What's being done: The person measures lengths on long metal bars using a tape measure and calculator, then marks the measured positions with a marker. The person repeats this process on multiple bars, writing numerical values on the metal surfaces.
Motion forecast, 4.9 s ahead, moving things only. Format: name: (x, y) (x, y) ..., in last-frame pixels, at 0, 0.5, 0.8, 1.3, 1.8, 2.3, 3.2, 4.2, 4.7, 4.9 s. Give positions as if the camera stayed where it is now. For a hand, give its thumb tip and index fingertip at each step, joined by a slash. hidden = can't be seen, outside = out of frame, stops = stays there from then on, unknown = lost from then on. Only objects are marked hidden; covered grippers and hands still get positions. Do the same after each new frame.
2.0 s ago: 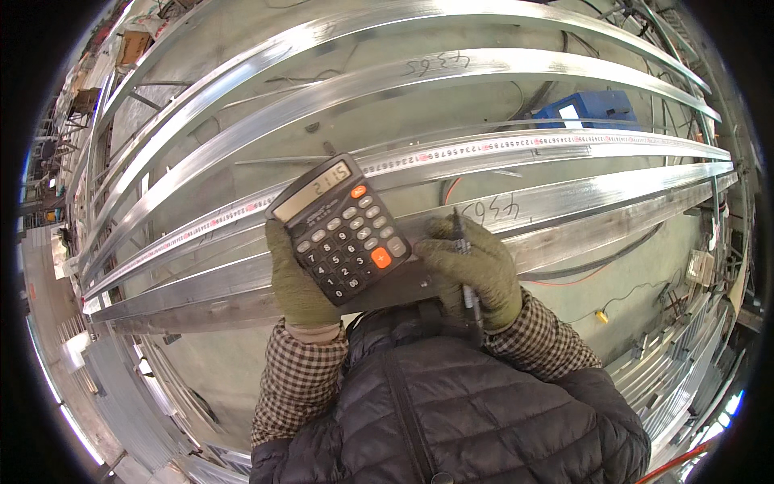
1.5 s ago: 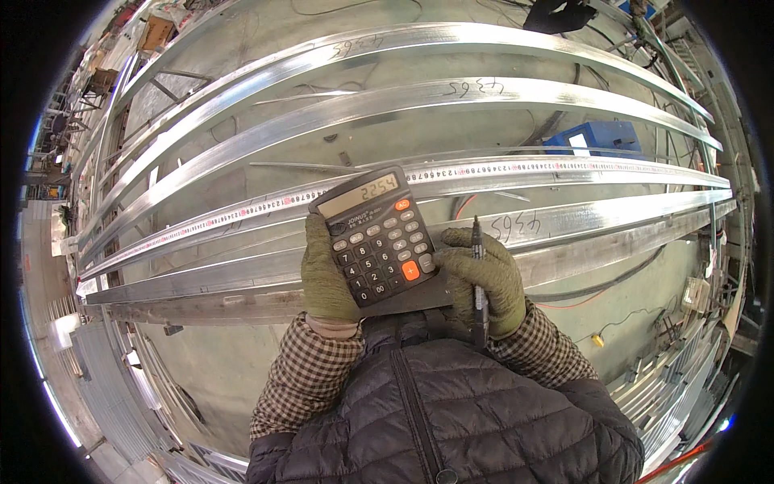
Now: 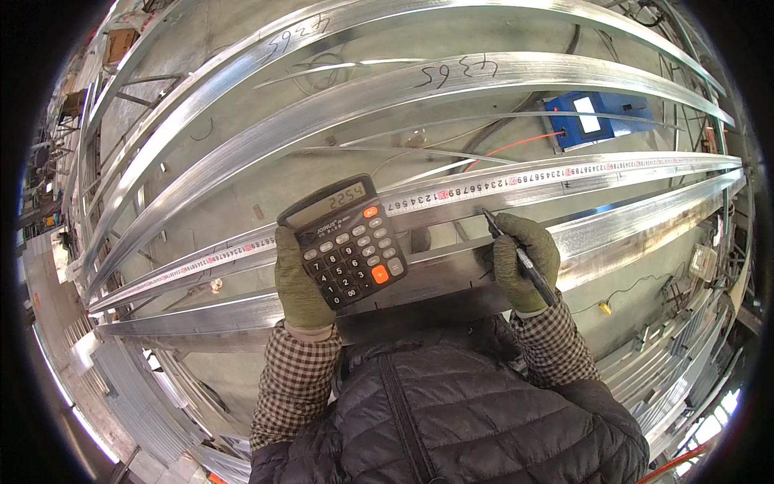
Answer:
black calculator with orange keys: (345, 243) (339, 244) (340, 243) (339, 247) (338, 247) (334, 246) (338, 251) (322, 244) stops
black marker pen: (521, 258) (522, 262) (517, 253) (514, 251) (508, 251) (522, 263) (430, 307) (463, 287) (478, 267) (465, 265)
left hand: (276, 230)/(327, 204) (274, 229)/(314, 204) (276, 230)/(312, 204) (269, 232)/(310, 208) (271, 233)/(312, 208) (267, 231)/(304, 205) (270, 232)/(315, 210) (257, 228)/(303, 206) stops
right hand: (494, 240)/(500, 221) (492, 239)/(497, 225) (490, 225)/(494, 212) (491, 223)/(494, 212) (484, 222)/(488, 211) (486, 232)/(495, 225) (402, 301)/(386, 290) (430, 271)/(429, 243) (450, 240)/(453, 223) (440, 241)/(441, 226)

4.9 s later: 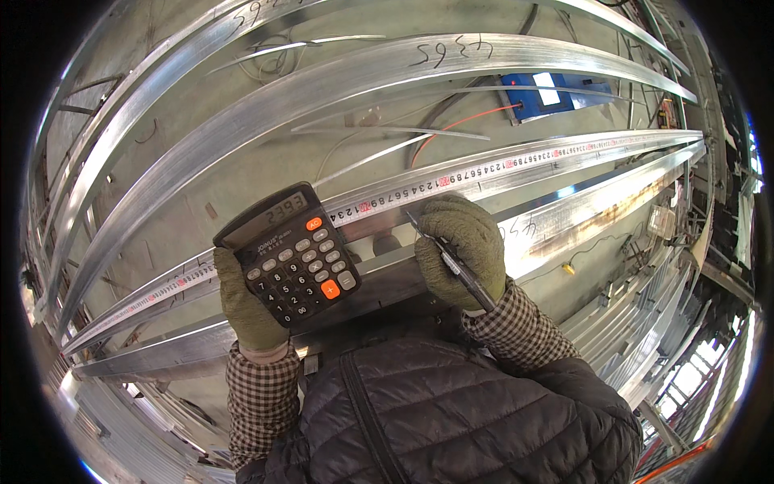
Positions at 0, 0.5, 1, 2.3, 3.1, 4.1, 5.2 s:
black calculator with orange keys: (289, 255) (290, 256) (291, 257) (269, 237) (255, 201) (251, 265) (262, 279)
black marker pen: (452, 261) (428, 269) (425, 268) (391, 238) (382, 200) (364, 324) (353, 352)
left hand: (216, 252)/(257, 214) (215, 254)/(262, 216) (216, 255)/(263, 219) (205, 228)/(249, 188) (195, 198)/(236, 169) (185, 266)/(223, 231) (194, 266)/(240, 241)
right hand: (423, 237)/(424, 222) (398, 246)/(394, 230) (397, 246)/(391, 231) (368, 227)/(371, 217) (360, 199)/(361, 186) (336, 306)/(315, 311) (325, 340)/(314, 339)

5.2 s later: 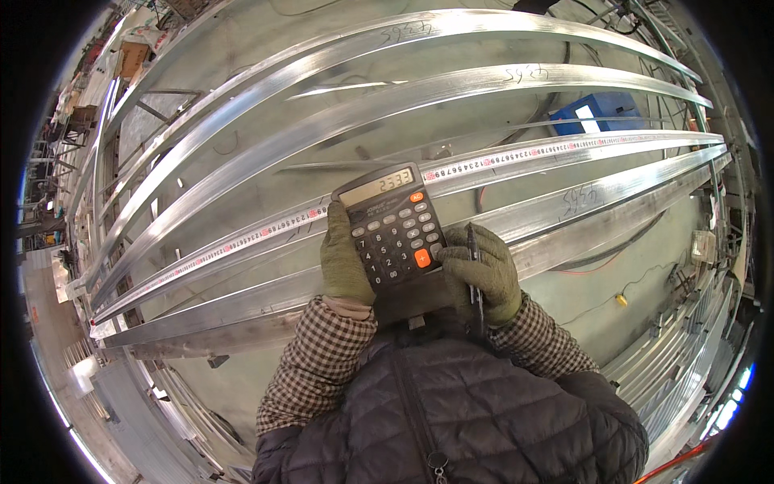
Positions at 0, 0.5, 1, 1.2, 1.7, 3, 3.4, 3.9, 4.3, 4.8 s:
black calculator with orange keys: (391, 226) (387, 223) (366, 224) (366, 221) (363, 222) (347, 229) (346, 230) (350, 227) (339, 233) (294, 255)
black marker pen: (475, 278) (487, 259) (489, 246) (490, 249) (490, 252) (461, 229) (460, 231) (479, 227) (427, 280) (382, 316)
left hand: (331, 202)/(373, 196) (327, 196)/(369, 188) (309, 201)/(349, 193) (308, 198)/(357, 189) (303, 199)/(353, 188) (279, 225)/(318, 202) (280, 223)/(322, 200) (286, 212)/(337, 193) (275, 216)/(326, 197) (237, 233)/(278, 218)
right hand: (448, 273)/(444, 263) (458, 248)/(455, 236) (466, 238)/(462, 226) (468, 241)/(463, 233) (466, 249)/(460, 231) (445, 218)/(440, 205) (442, 220)/(439, 208) (447, 211)/(451, 197) (397, 286)/(383, 275) (357, 296)/(347, 286)

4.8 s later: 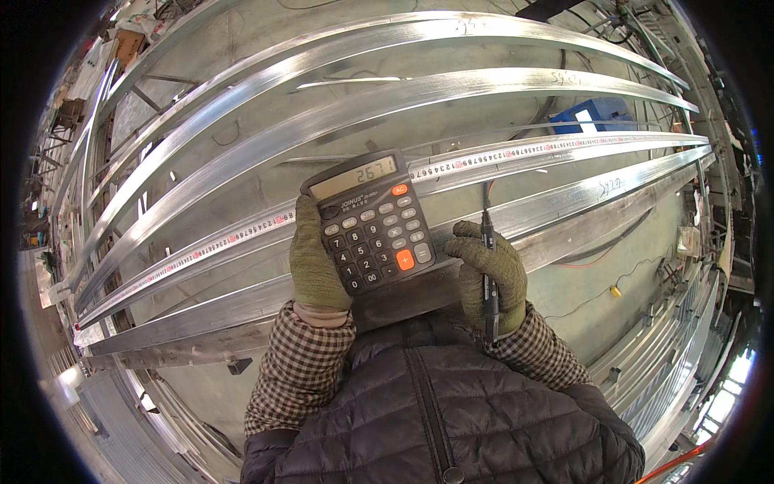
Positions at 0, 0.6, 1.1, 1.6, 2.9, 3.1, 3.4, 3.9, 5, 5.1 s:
black calculator with orange keys: (369, 224) (342, 218) (345, 213) (345, 211) (344, 214) (341, 216) (315, 222) (286, 250) (267, 246) (266, 247)
black marker pen: (490, 276) (486, 239) (488, 220) (467, 227) (475, 222) (478, 216) (487, 222) (378, 287) (386, 251) (385, 249)
left hand: (302, 195)/(347, 183) (283, 199)/(323, 186) (284, 193)/(327, 180) (284, 196)/(329, 179) (282, 196)/(327, 183) (277, 198)/(323, 183) (250, 215)/(295, 189) (223, 239)/(269, 216) (211, 238)/(245, 220) (210, 239)/(245, 220)
right hand: (455, 260)/(456, 246) (457, 235)/(455, 208) (453, 205)/(459, 192) (436, 213)/(437, 197) (438, 205)/(443, 194) (442, 199)/(450, 184) (453, 210)/(451, 193) (352, 302)/(346, 293) (365, 237)/(358, 218) (364, 233)/(358, 216)

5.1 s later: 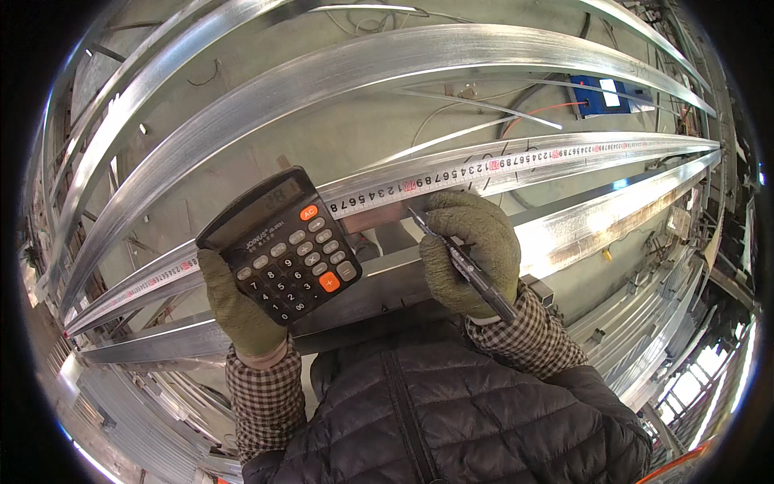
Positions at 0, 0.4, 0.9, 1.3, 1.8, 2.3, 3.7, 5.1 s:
black calculator with orange keys: (281, 248) (282, 248) (281, 246) (275, 239) (420, 277) (542, 262) (517, 318) (354, 372)
black marker pen: (463, 264) (456, 262) (475, 267) (494, 323) (567, 285) (594, 277) (631, 167) (454, 243)
left hand: (199, 252)/(244, 211) (199, 255)/(242, 213) (199, 251)/(244, 209) (202, 233)/(246, 190) (367, 267)/(410, 222) (537, 234)/(549, 219) (486, 339)/(494, 297) (299, 398)/(316, 358)
right hand: (427, 233)/(427, 216) (423, 230)/(424, 217) (420, 233)/(438, 225) (461, 299)/(474, 290) (552, 263)/(571, 247) (585, 267)/(607, 243) (626, 162)/(633, 147) (439, 250)/(427, 225)

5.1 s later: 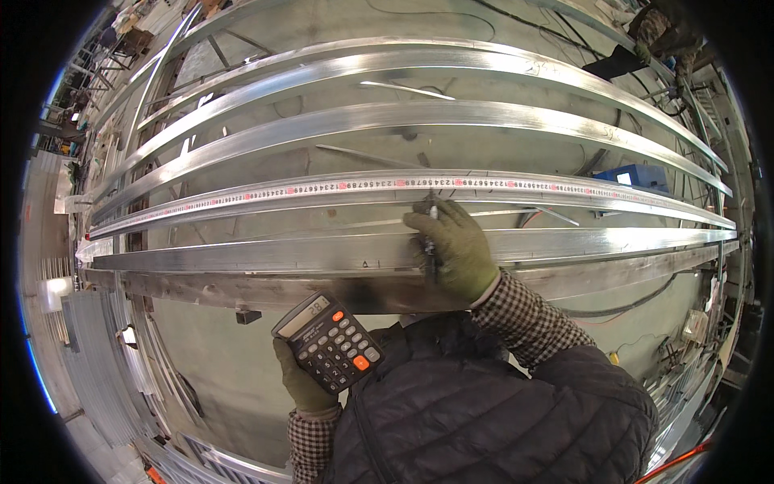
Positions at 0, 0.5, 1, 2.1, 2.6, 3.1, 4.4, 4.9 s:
black calculator with orange keys: (328, 342) (270, 294) (256, 248) (252, 225) (253, 226) (248, 225) (248, 227) (247, 231)
black marker pen: (432, 237) (415, 233) (325, 297) (324, 254) (322, 254) (326, 259) (322, 235) (363, 239)
left hand: (271, 340)/(302, 318) (221, 281)/(255, 265) (213, 230)/(247, 217) (214, 204)/(246, 196) (216, 203)/(250, 198) (211, 200)/(245, 196) (209, 205)/(245, 201) (207, 207)/(241, 204)
right hand: (421, 242)/(414, 217) (402, 232)/(401, 207) (310, 302)/(294, 289) (306, 248)/(317, 223) (308, 247)/(318, 224) (309, 253)/(316, 231) (313, 219)/(309, 207) (346, 221)/(349, 213)

